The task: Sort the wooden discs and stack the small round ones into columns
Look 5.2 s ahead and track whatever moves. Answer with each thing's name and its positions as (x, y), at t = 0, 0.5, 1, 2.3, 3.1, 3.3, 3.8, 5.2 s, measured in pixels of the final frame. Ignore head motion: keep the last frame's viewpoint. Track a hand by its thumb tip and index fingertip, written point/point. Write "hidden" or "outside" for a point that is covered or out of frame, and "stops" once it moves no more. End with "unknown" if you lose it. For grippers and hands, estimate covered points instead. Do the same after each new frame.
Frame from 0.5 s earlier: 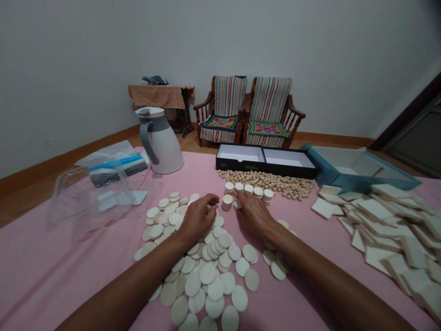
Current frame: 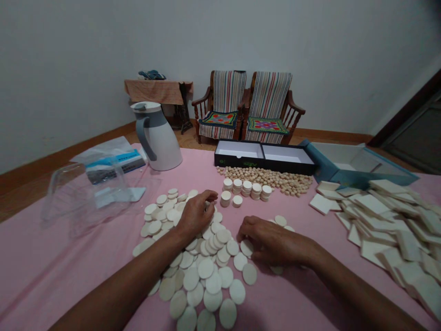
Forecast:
small round wooden disc: (232, 246) (232, 246) (232, 246) (231, 247) (240, 196) (238, 194) (236, 196) hidden
right hand: (257, 254)/(241, 244) (241, 204)/(239, 197) (255, 236)/(244, 232) (241, 241)/(236, 233) (242, 200)/(239, 195) (238, 198)/(239, 194) (231, 220)/(229, 219) (245, 204)/(232, 200)

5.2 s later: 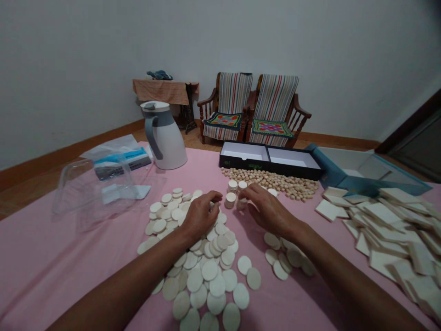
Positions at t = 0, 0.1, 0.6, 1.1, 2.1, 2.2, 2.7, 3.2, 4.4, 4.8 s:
small round wooden disc: hidden hidden (230, 235) (244, 194) stops
small round wooden disc: hidden hidden hidden (232, 245) (232, 245) (235, 243) (258, 210) (253, 206) stops
right hand: (251, 207)/(238, 202) (247, 221)/(236, 218) (233, 243)/(228, 232) (251, 200)/(243, 191) (240, 251)/(232, 244) (242, 249)/(234, 240) (261, 217)/(256, 208) (255, 205)/(249, 198) (257, 210)/(251, 203) (254, 212)/(248, 200)

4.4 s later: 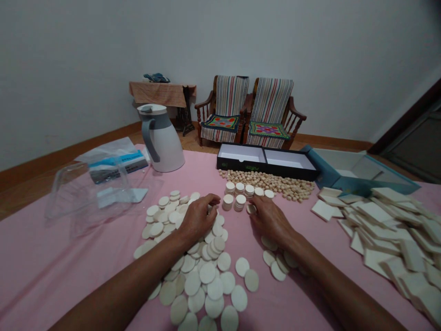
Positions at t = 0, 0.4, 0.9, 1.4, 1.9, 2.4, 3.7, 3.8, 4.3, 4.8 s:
left hand: (214, 208)/(222, 202) (214, 209)/(221, 202) (215, 211)/(221, 198) (225, 209)/(226, 190) (225, 205)/(225, 186) (218, 207)/(221, 190) (221, 228)/(224, 227) stops
right hand: (255, 212)/(248, 205) (251, 213)/(245, 202) (249, 211)/(244, 198) (245, 207)/(241, 193) (243, 207)/(239, 191) (257, 209)/(254, 202) (250, 211)/(251, 206) (248, 211)/(249, 203) (252, 213)/(250, 206) (237, 254)/(229, 245)

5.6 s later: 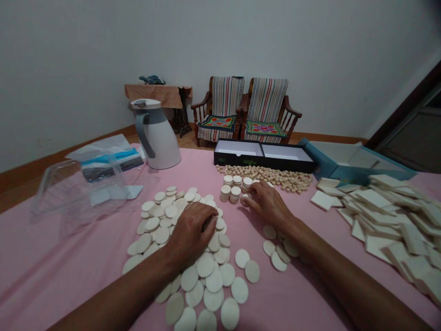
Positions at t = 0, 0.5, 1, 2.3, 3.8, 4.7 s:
small round wooden disc: hidden (219, 226) (245, 194) (246, 197) hidden hidden
small round wooden disc: hidden hidden hidden (229, 232) (246, 195) (246, 195)
left hand: (215, 218)/(219, 218) (207, 217)/(216, 214) (208, 217)/(216, 216) (209, 217)/(215, 216) (209, 217)/(216, 216) (203, 216)/(212, 212)
right hand: (245, 198)/(249, 196) (228, 230)/(213, 225) (246, 198)/(243, 192) (234, 232)/(231, 236) (249, 204)/(246, 198) (233, 221)/(227, 223)

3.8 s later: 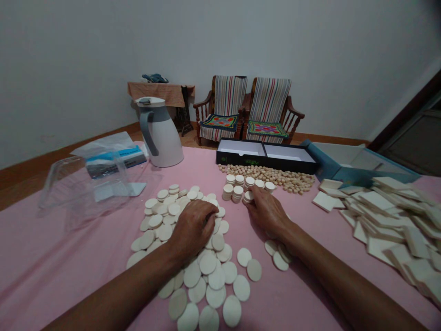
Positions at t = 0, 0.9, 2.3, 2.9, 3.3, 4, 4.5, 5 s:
small round wooden disc: hidden (224, 218) (249, 193) (249, 193) (249, 193) hidden hidden hidden
right hand: (251, 203)/(249, 197) (235, 220)/(229, 222) (248, 199)/(253, 195) (271, 220)/(263, 215) (265, 224)/(259, 219) (254, 192)/(253, 190) (282, 223)/(273, 215) (274, 211)/(270, 210)

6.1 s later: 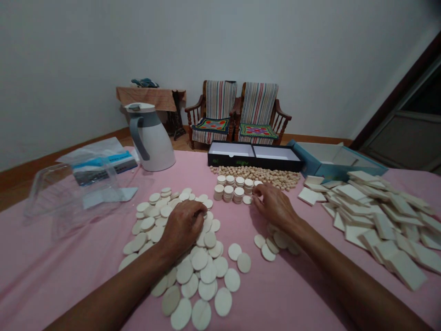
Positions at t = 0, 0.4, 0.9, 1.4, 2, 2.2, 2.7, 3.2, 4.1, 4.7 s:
small round wooden disc: hidden (272, 211) (251, 199) (248, 199) stops
small round wooden disc: hidden hidden hidden hidden hidden hidden hidden (272, 225) (258, 212) (253, 200)
right hand: (257, 198)/(255, 196) (277, 212)/(274, 210) (253, 202)/(253, 199) (250, 200)/(245, 196) (249, 202)/(244, 197) (249, 204)/(243, 197) (250, 205)/(243, 195) (272, 216)/(268, 212) (262, 218)/(255, 213) (257, 205)/(256, 201)

